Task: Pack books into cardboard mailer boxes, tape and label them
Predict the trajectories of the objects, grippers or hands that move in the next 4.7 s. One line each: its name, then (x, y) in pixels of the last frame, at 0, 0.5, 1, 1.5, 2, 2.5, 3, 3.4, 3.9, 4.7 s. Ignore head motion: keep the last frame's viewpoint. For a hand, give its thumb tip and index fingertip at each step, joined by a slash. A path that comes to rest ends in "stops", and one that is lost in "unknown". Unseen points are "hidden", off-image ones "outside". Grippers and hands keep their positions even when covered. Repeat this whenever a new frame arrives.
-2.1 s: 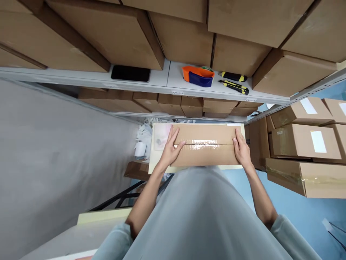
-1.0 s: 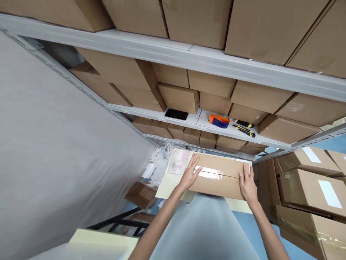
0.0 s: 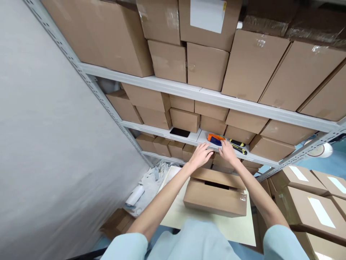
orange and blue tape dispenser: (216, 139) (215, 140) (221, 157) (225, 170) (220, 183) (223, 186) (211, 200) (223, 187) (224, 179) (217, 181)
left hand: (212, 153)/(214, 151) (209, 157)/(212, 155) (211, 169)/(211, 168) (214, 180)/(215, 178) (202, 173)/(206, 166) (200, 179)/(207, 180) (195, 185)/(197, 188) (189, 178)/(188, 181) (183, 173)/(183, 178) (190, 180)/(189, 182)
right hand: (220, 147)/(221, 141) (218, 145)/(219, 140) (218, 167)/(218, 162) (217, 178)/(214, 176) (221, 187)/(220, 191) (224, 189)/(222, 194) (206, 209)/(212, 203) (220, 192)/(230, 196) (220, 184)/(234, 188) (214, 184)/(227, 189)

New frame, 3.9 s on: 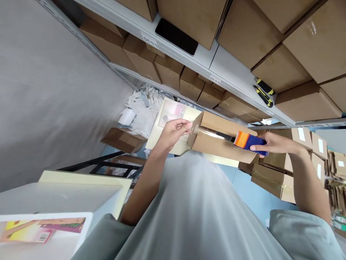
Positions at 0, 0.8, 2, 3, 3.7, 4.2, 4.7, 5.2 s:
brown cardboard mailer box: (223, 138) (221, 137) (219, 138) (235, 144) (232, 150) (229, 141) (227, 139) (238, 148)
orange and blue tape dispenser: (250, 143) (236, 138) (279, 159) (262, 125) (233, 74) (238, 75) stops
left hand: (195, 124)/(190, 126) (197, 127)/(193, 127) (202, 127)/(197, 124) (245, 133)/(250, 124) (232, 115)/(237, 101) (209, 128)/(198, 115) (209, 128)/(205, 126) (226, 134)/(224, 126)
right hand: (251, 151)/(259, 154) (235, 145)/(245, 148) (276, 160)/(285, 167) (265, 131)/(269, 128) (240, 85)/(239, 76) (245, 135)/(251, 125) (251, 144)/(247, 139) (264, 155)/(252, 152)

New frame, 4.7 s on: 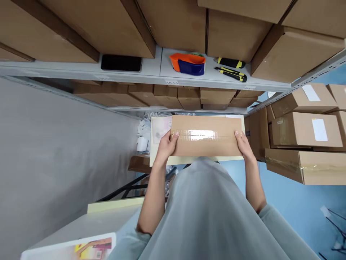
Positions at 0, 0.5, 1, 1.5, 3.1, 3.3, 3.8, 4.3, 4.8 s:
brown cardboard mailer box: (207, 136) (218, 141) (231, 156) (203, 135) (208, 129) (207, 133) stops
pink book in plastic sleeve: (161, 130) (161, 130) (161, 130) (161, 130) (161, 130) (161, 130) (159, 130) (159, 130) (130, 134)
left hand: (178, 132)/(180, 131) (181, 135)/(187, 125) (160, 142)/(181, 132) unknown
right hand: (236, 131)/(235, 127) (253, 139)/(244, 139) (312, 179)/(280, 155) (233, 156)/(232, 152) (237, 139)/(235, 138) (235, 139)/(237, 132) (158, 138)/(164, 134) (162, 136)/(169, 134) (138, 150)/(170, 122)

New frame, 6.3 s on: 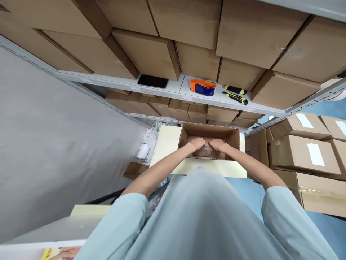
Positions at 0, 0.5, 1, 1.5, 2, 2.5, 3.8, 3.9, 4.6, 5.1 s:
brown cardboard mailer box: (209, 142) (209, 142) (209, 142) (209, 146) (210, 150) (208, 146) (207, 145) (208, 145) (207, 145) (209, 144)
left hand: (200, 149)/(202, 149) (198, 150)/(203, 144) (183, 151)/(180, 142) (191, 158)/(190, 161) (191, 163)/(187, 151) (192, 161)/(188, 150) (187, 143)/(188, 135) (187, 143)/(187, 135) (187, 139)/(187, 132) (193, 99)/(196, 94)
right hand: (215, 149)/(212, 148) (217, 147)/(215, 144) (239, 151)/(238, 149) (239, 151)/(237, 147) (239, 156)/(239, 154) (231, 126)/(233, 127) (227, 146)/(229, 144) (228, 146)/(229, 144) (226, 139)/(228, 139) (200, 92)/(203, 85)

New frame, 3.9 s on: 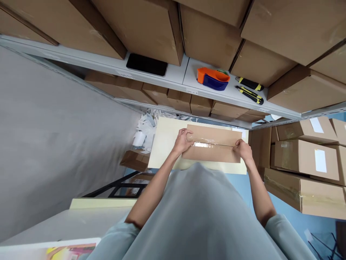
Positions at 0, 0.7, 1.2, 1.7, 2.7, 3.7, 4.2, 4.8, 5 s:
orange and blue tape dispenser: (213, 79) (213, 79) (210, 77) (213, 112) (219, 167) (227, 149) (219, 145) (214, 142) (214, 143)
left hand: (191, 142)/(192, 133) (191, 139)/(192, 131) (207, 99)/(210, 92) (202, 139)/(202, 135) (195, 196)/(198, 186) (177, 152)/(178, 150) (180, 144)/(179, 145) (181, 139)/(180, 140) (184, 139)/(183, 141)
right hand: (234, 148)/(236, 145) (235, 142)/(237, 142) (213, 88)/(216, 78) (208, 130)/(206, 122) (217, 187)/(214, 185) (221, 164)/(225, 156) (214, 153)/(218, 149) (210, 148)/(214, 145) (209, 149)/(215, 145)

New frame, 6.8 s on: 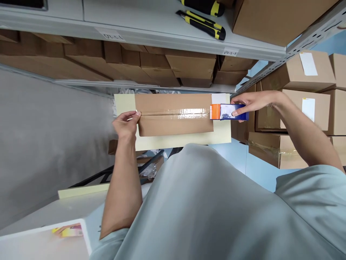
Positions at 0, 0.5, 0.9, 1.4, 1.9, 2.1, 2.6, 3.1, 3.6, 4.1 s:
brown cardboard mailer box: (175, 114) (178, 115) (178, 114) (178, 114) (178, 116) (178, 116) (177, 117) (168, 119) (159, 120) (156, 119)
orange and blue tape dispenser: (229, 112) (233, 110) (233, 114) (232, 112) (227, 115) (233, 117) (234, 134) (235, 120) (205, 116) (203, 118)
left hand: (139, 113)/(136, 113) (144, 114)/(140, 113) (142, 115)/(141, 113) (147, 113)/(142, 111) (148, 114)/(144, 113) stops
right hand: (234, 110)/(235, 105) (238, 116)/(242, 113) (237, 117)/(243, 112) (229, 116)/(239, 117) (224, 118)/(234, 117) (227, 124)/(233, 122) (235, 138)/(231, 141) (230, 128)/(235, 129) (199, 119)/(217, 122) (197, 123)/(215, 123)

